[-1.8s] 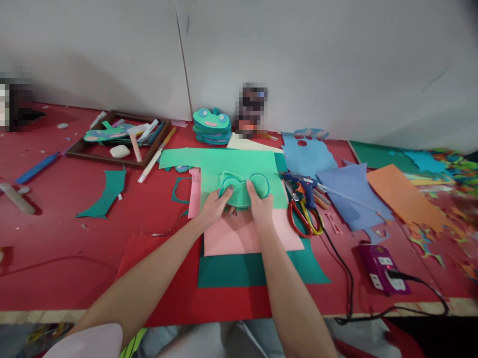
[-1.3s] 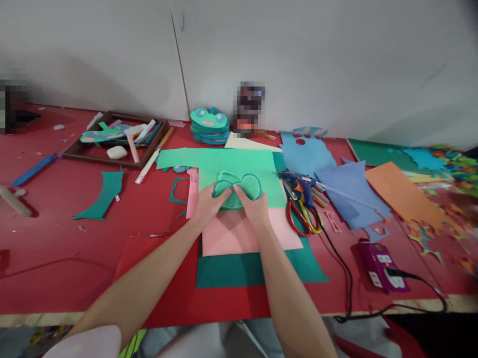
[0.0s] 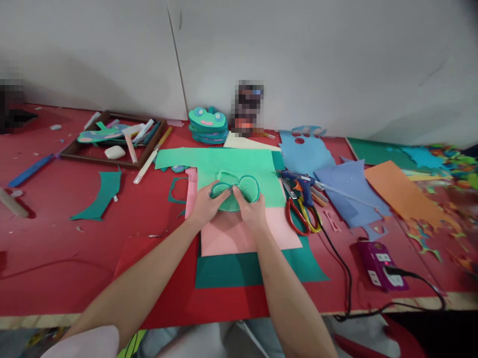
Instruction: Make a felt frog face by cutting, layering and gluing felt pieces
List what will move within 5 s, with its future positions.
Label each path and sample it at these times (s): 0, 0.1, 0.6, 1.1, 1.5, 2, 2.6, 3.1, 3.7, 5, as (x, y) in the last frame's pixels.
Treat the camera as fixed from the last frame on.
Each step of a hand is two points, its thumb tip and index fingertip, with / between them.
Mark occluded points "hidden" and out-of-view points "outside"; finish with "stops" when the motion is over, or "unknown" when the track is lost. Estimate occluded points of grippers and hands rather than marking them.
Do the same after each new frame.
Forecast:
green frog-head felt cutout: (234, 193) (234, 193) (234, 193) (234, 194) (240, 196) (244, 189) (233, 182) (236, 188) (239, 190) (235, 194)
left hand: (231, 189)/(227, 193) (231, 188)/(227, 192) (234, 189)/(230, 191) (233, 188)/(225, 198) (232, 187)/(222, 201) (237, 192)/(231, 203) (235, 193)/(231, 201) (231, 186)/(232, 201) (231, 184)/(231, 206) (229, 187)/(225, 195)
right hand: (234, 188)/(233, 189) (234, 187)/(233, 189) (241, 182)/(241, 185) (238, 184)/(239, 186) (258, 178)/(248, 189) (266, 177)/(258, 187) (238, 184)/(240, 201) unknown

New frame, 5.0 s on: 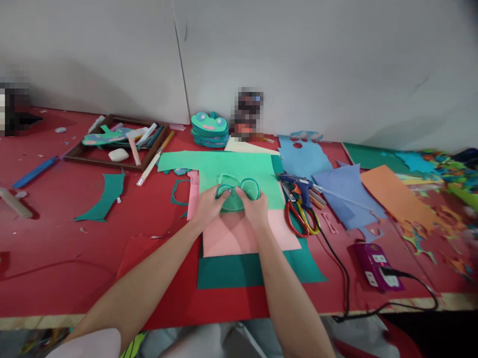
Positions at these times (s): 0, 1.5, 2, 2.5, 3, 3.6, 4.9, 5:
blue hot glue gun: (300, 186) (300, 186) (300, 186) (300, 186) (300, 186) (300, 186) (321, 178) (322, 180)
left hand: (231, 189)/(227, 197) (232, 192)/(224, 196) (234, 191)/(226, 196) (234, 191)/(225, 197) (230, 192)/(223, 196) stops
right hand: (236, 187)/(240, 191) (240, 186)/(244, 189) (241, 185)/(244, 186) (242, 185)/(245, 186) (239, 186)/(242, 188) (253, 182)/(249, 194) (325, 195)/(332, 198) (325, 196)/(331, 201)

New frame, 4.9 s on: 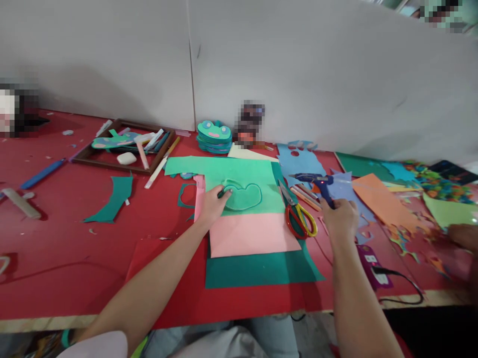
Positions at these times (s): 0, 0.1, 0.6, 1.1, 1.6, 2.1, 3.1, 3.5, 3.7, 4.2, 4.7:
green frog-head felt cutout: (243, 197) (243, 197) (243, 197) (242, 194) (243, 188) (258, 182) (259, 176) (243, 182) stops
blue hot glue gun: (317, 184) (318, 186) (311, 192) stops
left hand: (231, 190)/(225, 198) (231, 190)/(225, 198) (231, 190)/(225, 198) (228, 187)/(220, 196) (231, 184)/(223, 194) (222, 179)/(224, 187) (235, 198)/(240, 199) (237, 202)/(241, 203) (236, 196)/(238, 196) (229, 181)/(231, 180) (217, 179)/(218, 177)
right hand: (321, 199)/(328, 203) (321, 200)/(326, 205) (314, 203)/(321, 208) (280, 185)/(269, 197) (250, 187)/(253, 198) (268, 186)/(266, 194) (269, 184)/(269, 188) (262, 184)/(267, 178) (246, 193)/(244, 186) (252, 193)/(248, 201) unknown

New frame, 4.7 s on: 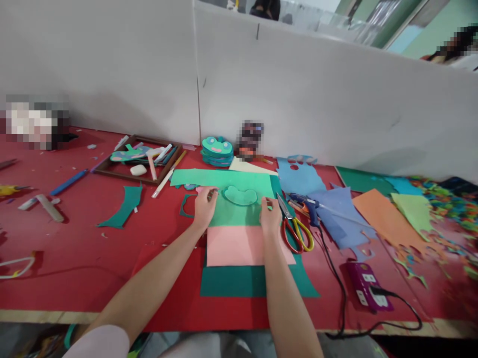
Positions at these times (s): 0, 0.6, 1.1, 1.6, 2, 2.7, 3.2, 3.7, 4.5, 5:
green frog-head felt cutout: (240, 196) (263, 187) (268, 185) (269, 185) (272, 185) (248, 193) (249, 183) (231, 159) (197, 152) (195, 175)
light green felt sheet: (233, 184) (233, 194) (244, 197) (249, 197) (250, 195) (239, 199) stops
left hand: (217, 191)/(219, 190) (206, 185)/(202, 174) (229, 181)/(232, 186) (230, 183)/(226, 174) (233, 184)/(230, 187) (223, 186)/(229, 173) (236, 180)/(235, 184) (220, 166)/(222, 167) (190, 160)/(190, 158) (188, 169)/(187, 172)

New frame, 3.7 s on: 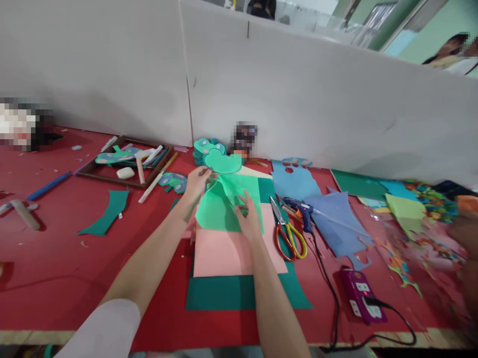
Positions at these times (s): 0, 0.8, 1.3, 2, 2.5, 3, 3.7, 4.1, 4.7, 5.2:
green frog-head felt cutout: (223, 162) (187, 154) (185, 179) (186, 171) stops
light green felt sheet: (226, 203) (227, 203) (227, 205) (227, 204) (235, 202) (233, 199) (233, 200) (236, 198) (240, 195) (231, 210)
left hand: (211, 170)/(214, 170) (180, 163)/(180, 161) (177, 172)/(177, 176) (202, 187)/(198, 188) (215, 190)/(213, 184) (216, 195)/(217, 181) (216, 195)/(216, 185) (218, 194)/(222, 184) (222, 191)/(223, 177) (215, 202)/(220, 194)
right hand: (237, 207)/(244, 190) (238, 208)/(239, 195) (238, 207)/(238, 198) (246, 204)/(246, 200) (232, 208)/(226, 202) (242, 205)/(249, 195) (248, 208)/(245, 204) (248, 210)/(244, 204) (265, 210)/(261, 199) (249, 209)/(245, 199)

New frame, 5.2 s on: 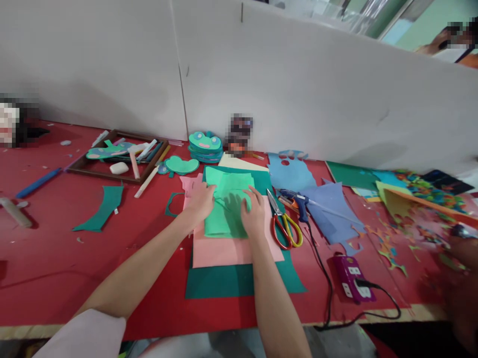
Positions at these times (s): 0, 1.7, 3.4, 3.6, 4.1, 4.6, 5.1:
light green felt sheet: (229, 202) (239, 228) stops
light blue felt sheet with holes: (291, 173) (288, 155) (235, 202) (231, 199) (231, 198) (226, 195) (230, 194)
left hand: (212, 195)/(217, 187) (227, 199)/(220, 186) (206, 201)/(213, 201) (204, 200)/(210, 194) (207, 202)/(213, 192) (208, 201)/(211, 191) (209, 206)/(213, 201)
right hand: (246, 201)/(242, 192) (291, 155)/(288, 155) (270, 201)/(273, 192) (273, 204)/(285, 191) (259, 206)/(260, 193) (230, 239)/(218, 222) (228, 224)/(222, 220)

